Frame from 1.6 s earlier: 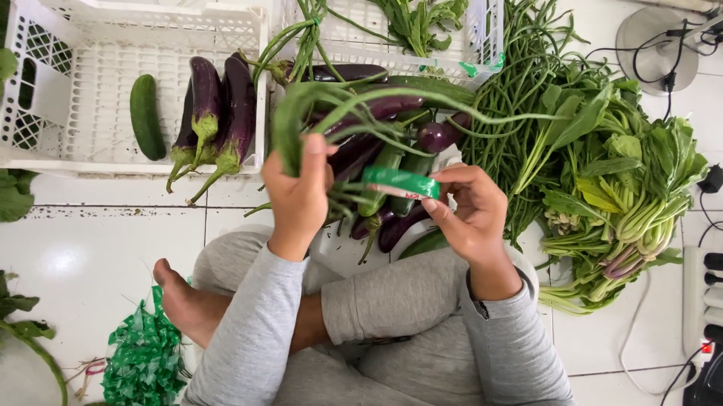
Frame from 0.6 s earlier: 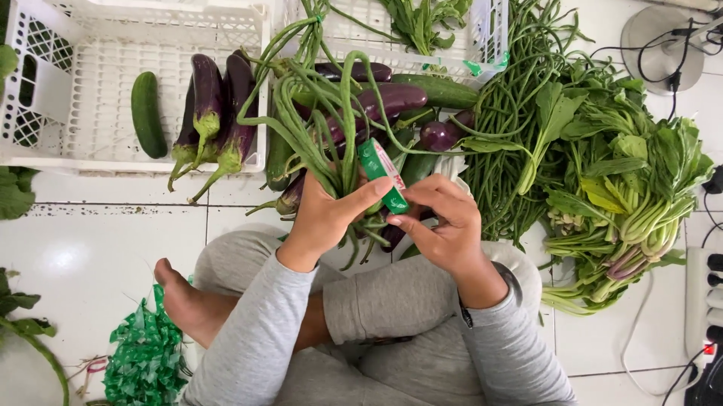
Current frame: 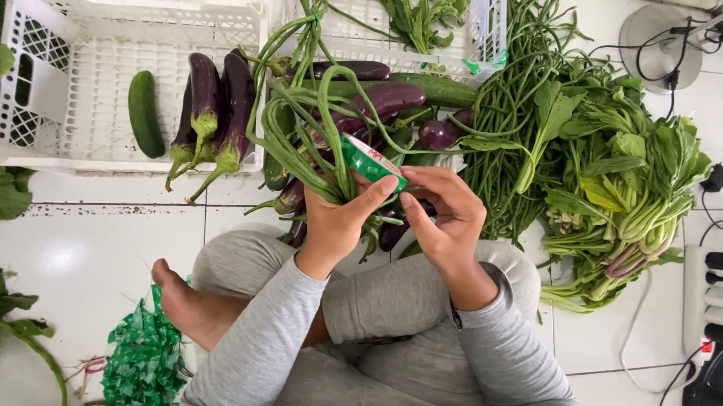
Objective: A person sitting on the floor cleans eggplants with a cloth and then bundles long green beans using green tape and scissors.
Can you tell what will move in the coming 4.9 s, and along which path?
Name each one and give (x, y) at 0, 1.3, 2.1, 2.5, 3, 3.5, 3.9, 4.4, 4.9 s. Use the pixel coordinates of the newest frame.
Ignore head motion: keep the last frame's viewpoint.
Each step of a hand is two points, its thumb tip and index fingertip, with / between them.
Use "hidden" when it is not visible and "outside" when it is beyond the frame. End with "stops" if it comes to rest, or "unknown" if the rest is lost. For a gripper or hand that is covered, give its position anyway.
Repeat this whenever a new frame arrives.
bunch of long green beans: (322, 169) (325, 173) (326, 170) (321, 173) (323, 176) (328, 181) stops
green tape roll: (374, 164) (380, 158) (382, 158) (381, 153) (395, 169) stops
left hand: (392, 186)/(376, 161) (405, 189)/(392, 172) (395, 179)/(389, 189) (373, 176)/(388, 162) (374, 186)/(378, 151) (386, 193)/(393, 171) (390, 193)/(399, 194) (390, 193)/(397, 196) (393, 193)/(391, 213)
right hand: (400, 194)/(405, 172) (417, 183)/(418, 168) (421, 179)/(424, 168) (416, 187)/(434, 163) (418, 189)/(435, 170) (424, 185)/(435, 173) stops

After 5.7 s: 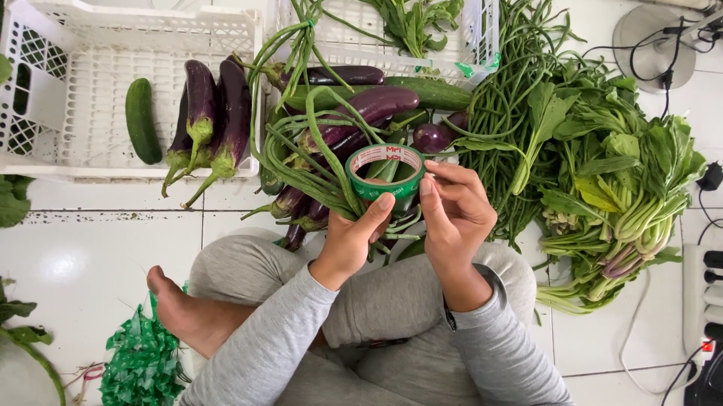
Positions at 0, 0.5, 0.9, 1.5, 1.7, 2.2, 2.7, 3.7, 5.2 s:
bunch of long green beans: (323, 183) (321, 182) (322, 187) (324, 187) (318, 184) (306, 181) (295, 175) (291, 185) (269, 158)
green tape roll: (385, 171) (381, 164) (379, 165) (382, 170) (378, 175) (376, 179) (363, 173) (360, 191) (338, 160)
left hand: (388, 194)/(384, 218) (383, 192)/(384, 211) (399, 196)/(396, 195) (402, 205)/(393, 180) (387, 194)/(379, 181) (371, 190)/(383, 190) (359, 187)/(368, 189) (350, 197)/(351, 201) (327, 163)/(335, 164)
right hand: (422, 183)/(423, 186) (420, 183)/(423, 174) (420, 180)/(426, 171) (422, 179)/(427, 175) (432, 181)/(435, 170) (385, 222)/(396, 193) (402, 241)/(406, 242) (392, 399)/(395, 388) (403, 220)/(412, 153)

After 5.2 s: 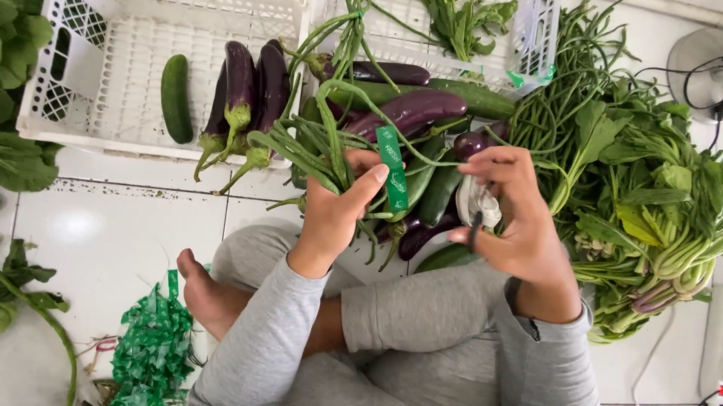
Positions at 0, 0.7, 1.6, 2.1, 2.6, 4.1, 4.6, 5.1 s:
bunch of long green beans: (322, 160) (331, 160) (341, 155) (340, 156) (343, 156) (329, 152) (327, 163) (332, 164)
green tape roll: (391, 168) (392, 180) (392, 187) (386, 195) (382, 200) (385, 184) (390, 175) (391, 180)
scissors with black and orange handles: (477, 220) (439, 220) (433, 227) (438, 224) (435, 227) (464, 233) (473, 166) (430, 184)
left hand: (380, 171)/(387, 172) (389, 181)/(391, 182) (392, 186)/(393, 188) (391, 189)/(385, 197) (390, 188)/(381, 197) (382, 165)/(380, 177) (384, 168)/(389, 175) (388, 172)/(393, 180)
right hand: (449, 235)/(467, 168) (452, 244)/(433, 211) (460, 256)/(422, 225) (466, 253)/(432, 225) (458, 257)/(425, 228) (469, 258)/(453, 220) (458, 191)/(475, 161) (431, 202)/(433, 181)

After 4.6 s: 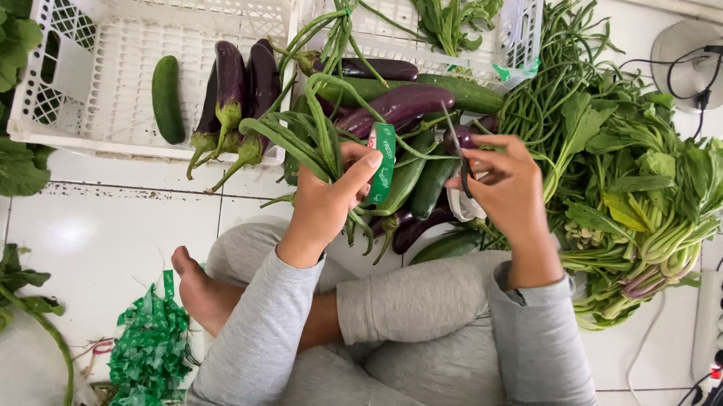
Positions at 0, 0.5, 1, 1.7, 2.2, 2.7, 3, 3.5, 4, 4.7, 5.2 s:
bunch of long green beans: (319, 152) (323, 154) (324, 161) (324, 165) (333, 167) (340, 165) (339, 166) (342, 171) stops
green tape roll: (380, 164) (381, 168) (389, 173) (389, 175) (394, 169) (400, 174) (401, 176) (402, 169) stops
scissors with black and orange handles: (461, 156) (421, 176) (422, 178) (422, 179) (423, 162) stops
left hand: (374, 156)/(379, 164) (378, 160)/(383, 169) (384, 166)/(391, 173) (388, 170)/(394, 177) (400, 173)/(407, 177) stops
right hand: (447, 181)/(463, 150) (422, 194)/(423, 174) (425, 194)/(427, 174) (432, 193)/(428, 181) (414, 194)/(415, 191) (426, 180)/(419, 193) (426, 176)/(418, 192) (418, 195)/(424, 183) (427, 181)/(420, 191) (427, 179)/(420, 190) (426, 175)/(413, 187)

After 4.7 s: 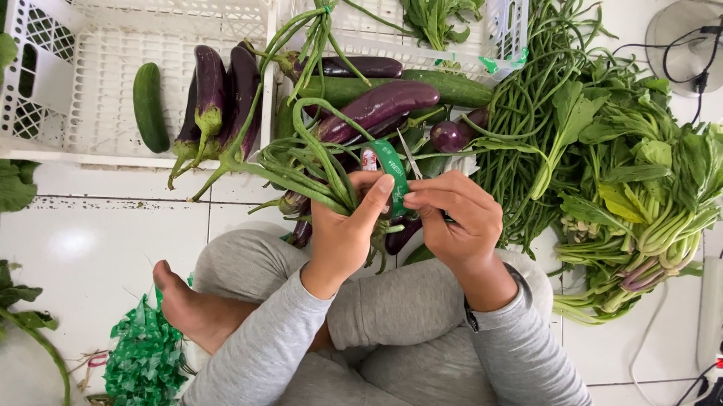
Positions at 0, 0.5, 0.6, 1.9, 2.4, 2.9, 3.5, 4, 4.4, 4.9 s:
bunch of long green beans: (325, 183) (327, 183) (329, 183) (324, 178) (329, 176) (319, 168) (333, 161) (347, 164) (342, 162) (341, 168)
green tape roll: (385, 177) (386, 176) (386, 173) (380, 170) (385, 174) (376, 169) (434, 176) (413, 202) (408, 193) (402, 196)
left hand: (386, 178)/(397, 184) (389, 177)/(398, 186) (387, 174)/(399, 180) (381, 168)/(392, 172) (387, 169)/(397, 174) (370, 161)/(379, 167) (408, 187)/(396, 159) (410, 194)/(404, 175) (394, 175)/(398, 169) (398, 178)/(399, 174)
right hand: (415, 186)/(408, 198) (414, 182)/(401, 194) (411, 187)/(405, 192) (400, 201)/(414, 187) (404, 184)/(399, 193) (396, 195)/(392, 202) (458, 163)/(457, 166) (425, 175)/(412, 175) (410, 181)/(425, 130) (404, 184)/(396, 173)

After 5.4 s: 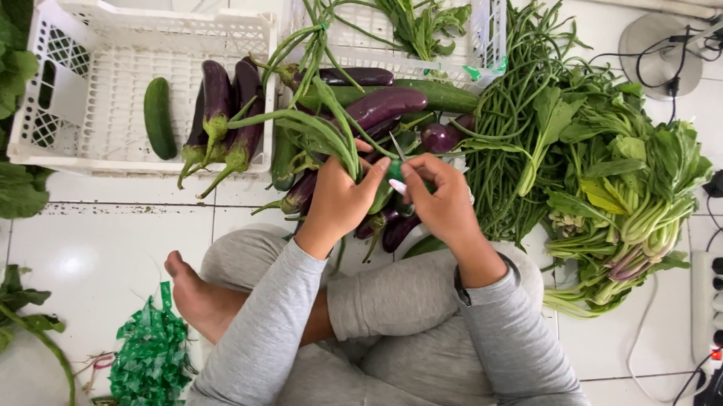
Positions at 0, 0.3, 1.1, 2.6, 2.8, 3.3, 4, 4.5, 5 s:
bunch of long green beans: (339, 147) (267, 137) (320, 71) (379, 113) (382, 115) (402, 116) (404, 121) (398, 120) (395, 124)
green tape roll: (398, 179) (414, 172) (468, 165) (401, 163) (406, 167) (416, 177) (413, 174) (405, 173) (396, 167)
left hand: (380, 159)/(371, 150) (277, 116)/(292, 116) outside/(395, 11) (361, 134)/(384, 123) (363, 141)/(388, 125) (380, 153)/(393, 119) (384, 152)/(399, 123) (374, 147)/(388, 125) (373, 148)/(391, 127)
right hand: (403, 170)/(396, 177) (425, 162)/(413, 174) (493, 145)/(480, 148) (383, 154)/(386, 156) (391, 151)/(389, 159) (400, 159)/(396, 168) (401, 156)/(395, 165) (400, 164)/(392, 152) (404, 159)/(389, 146)

